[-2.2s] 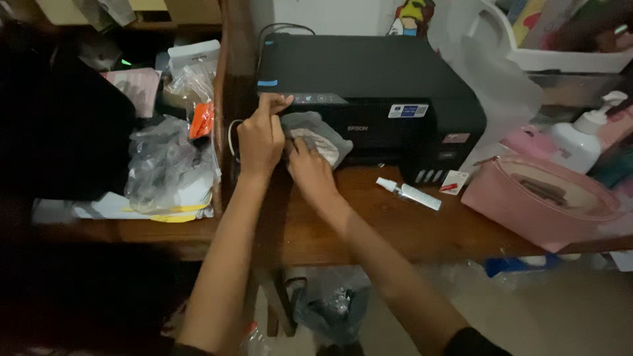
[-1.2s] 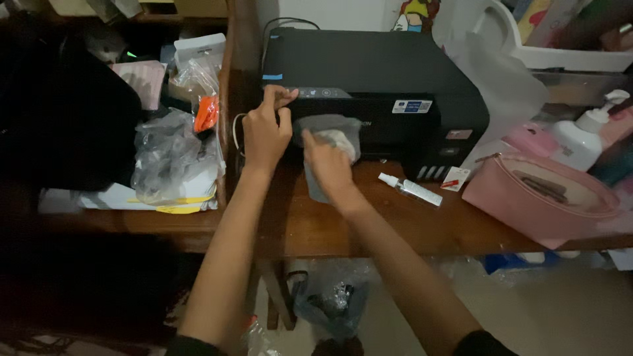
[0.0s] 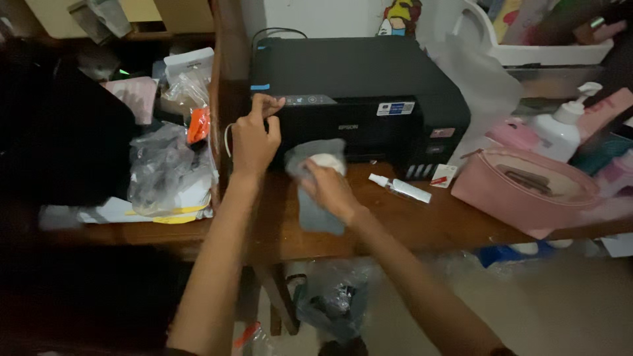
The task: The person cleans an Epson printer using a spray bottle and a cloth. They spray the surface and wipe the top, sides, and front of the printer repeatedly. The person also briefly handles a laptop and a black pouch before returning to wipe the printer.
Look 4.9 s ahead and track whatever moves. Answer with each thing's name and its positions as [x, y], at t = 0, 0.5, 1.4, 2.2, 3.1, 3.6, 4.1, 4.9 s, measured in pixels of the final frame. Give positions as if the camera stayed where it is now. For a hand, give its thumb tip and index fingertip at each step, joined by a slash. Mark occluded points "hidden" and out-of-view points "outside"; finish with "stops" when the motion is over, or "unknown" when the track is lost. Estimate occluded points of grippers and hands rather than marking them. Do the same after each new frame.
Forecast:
black Epson printer: [356, 102] [356, 102] [356, 102] [341, 110] [342, 112] [346, 110] [346, 104] [350, 90]
gray cloth with white patch: [318, 181] [333, 217] [342, 179] stops
small spray bottle: [404, 189] [404, 189] [370, 168] [369, 189] [366, 182] [367, 177] [368, 172] [372, 156]
left hand: [270, 113]/[271, 102] [361, 203]/[350, 189] [356, 179]/[345, 184] [290, 168]/[306, 166] [296, 179]/[312, 174] [295, 176]/[310, 171] [295, 169]/[310, 162] [278, 134]/[296, 133]
right hand: [302, 185]/[302, 174] [355, 213]/[347, 201] [374, 173]/[381, 168] [368, 173]/[370, 179] [368, 168]/[362, 170] [368, 162]/[367, 165] [350, 171]/[361, 167] [378, 137]/[374, 145]

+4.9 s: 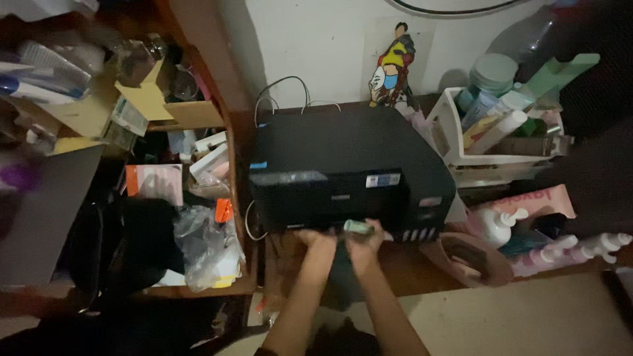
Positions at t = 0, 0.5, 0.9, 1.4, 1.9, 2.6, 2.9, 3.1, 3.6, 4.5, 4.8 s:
black Epson printer: [348, 176] [347, 164] [349, 150] [345, 146] [345, 140] [346, 141] [344, 138] [346, 138] [349, 139] stops
small spray bottle: [364, 229] [362, 214] [362, 189] [361, 184] [363, 206] [351, 208] [359, 170] [374, 165] [294, 118] [267, 119] [330, 109]
left hand: [294, 225]/[306, 210] [290, 203]/[303, 204] [314, 177]/[307, 184] [321, 170]/[309, 168] [320, 161]/[320, 164] [317, 163]/[316, 167] [315, 160]/[305, 166] [316, 159]/[302, 164] [319, 157]/[306, 168] [321, 156]/[311, 161] [320, 154]/[309, 169]
right hand: [368, 218]/[366, 219] [365, 199]/[364, 197] [365, 172]/[359, 176] [364, 167]/[357, 167] [354, 198]/[357, 191] [356, 175]/[324, 182] [363, 143]/[344, 140] [369, 147]/[375, 109] [312, 122]/[293, 93] [287, 132]/[253, 107] [344, 111]/[337, 93]

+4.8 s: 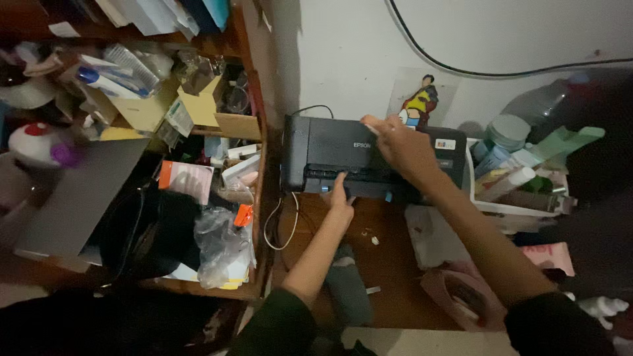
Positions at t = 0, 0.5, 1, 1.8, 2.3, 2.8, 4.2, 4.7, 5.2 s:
black Epson printer: [374, 160] [372, 157] [373, 156] [368, 159] [367, 156] [354, 165] [369, 161] stops
gray cloth with white patch: [348, 286] [348, 286] [348, 286] [348, 286] [348, 286] [348, 286] [373, 251] [382, 127] [386, 131]
small spray bottle: [376, 131] [426, 127] [503, 137] [404, 265] [414, 285] stops
left hand: [345, 174]/[331, 187] [346, 172]/[328, 185] [349, 171]/[332, 182] [344, 175]/[331, 178] [343, 173]/[334, 179] [332, 177]/[333, 180] [342, 175]/[326, 187] stops
right hand: [378, 137]/[374, 121] [430, 144]/[420, 117] [486, 144]/[505, 116] [395, 267]/[402, 261] [379, 238]/[387, 234] [385, 327]/[385, 315] [383, 281]/[383, 260] [383, 137]/[392, 112] [383, 146]/[388, 119]

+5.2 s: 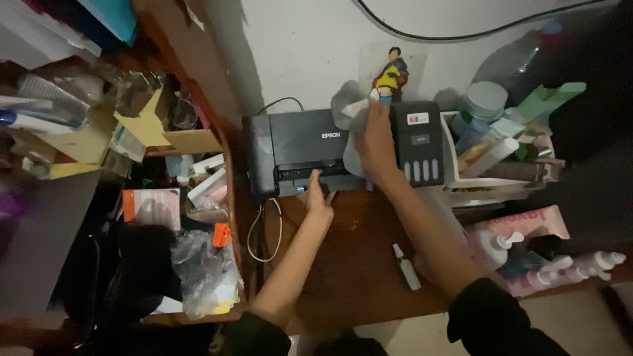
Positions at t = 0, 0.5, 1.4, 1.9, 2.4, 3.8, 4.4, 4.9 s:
gray cloth with white patch: [353, 119] [311, 135] [300, 159] [349, 155] [300, 166] [291, 159] [308, 142] [308, 146]
left hand: [317, 171]/[313, 177] [315, 176]/[308, 180] [321, 174]/[308, 181] [317, 173]/[304, 180] [318, 179]/[314, 184] [322, 166]/[300, 197] [325, 161]/[301, 192] [328, 163]/[305, 194]
right hand: [353, 135]/[353, 105] [318, 141]/[304, 122] [306, 149]/[299, 146] [368, 144]/[357, 137] [314, 164]/[310, 154] [311, 162]/[301, 147] [325, 148]/[331, 130] [332, 160]/[326, 133]

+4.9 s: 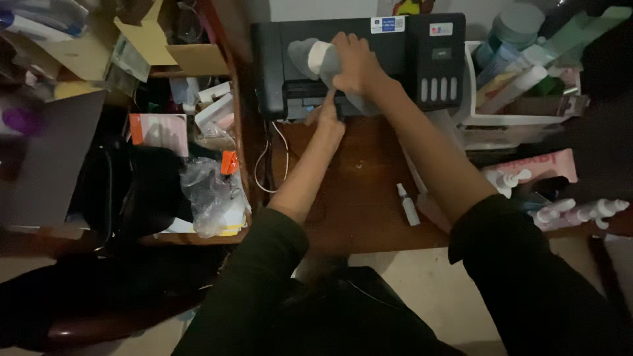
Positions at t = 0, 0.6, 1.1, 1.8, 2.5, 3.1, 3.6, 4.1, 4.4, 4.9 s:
gray cloth with white patch: [318, 61] [300, 76] [331, 63] [332, 64] [263, 54] [230, 41] [241, 43] [248, 89] [258, 104] [259, 62]
left hand: [336, 86]/[310, 122] [341, 85]/[309, 119] [341, 88]/[307, 124] [340, 90]/[307, 125] [340, 87]/[312, 107] [326, 78]/[317, 104] [330, 85]/[308, 131] [330, 85]/[306, 127] [330, 81]/[315, 105] [334, 92]/[308, 129]
right hand: [341, 80]/[337, 48] [315, 67]/[313, 60] [346, 50]/[349, 41] [348, 63]/[350, 58] [293, 78]/[280, 37] [267, 47]/[243, 22] [271, 44]/[251, 28] [275, 85]/[260, 74] [277, 95]/[262, 88] [287, 73]/[277, 50]

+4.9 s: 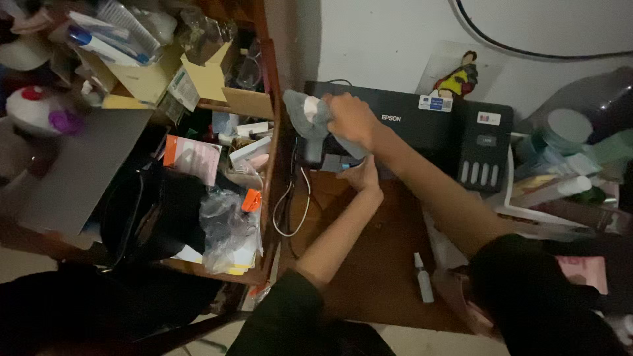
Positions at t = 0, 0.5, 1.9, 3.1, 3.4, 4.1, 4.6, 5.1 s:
gray cloth with white patch: [310, 116] [309, 124] [329, 99] [412, 114] [324, 123] [335, 122] [305, 128] [301, 126]
left hand: [373, 152]/[339, 180] [370, 150]/[338, 181] [372, 143]/[336, 178] [326, 142]/[339, 154] [313, 160]/[333, 156] [312, 152]/[330, 155] [296, 167]/[336, 159] [294, 161]/[337, 153]
right hand: [334, 131]/[328, 108] [334, 135]/[330, 121] [352, 119]/[344, 105] [414, 129]/[416, 103] [349, 140]/[345, 112] [353, 135]/[349, 117] [323, 145]/[322, 123] [323, 137]/[315, 120]

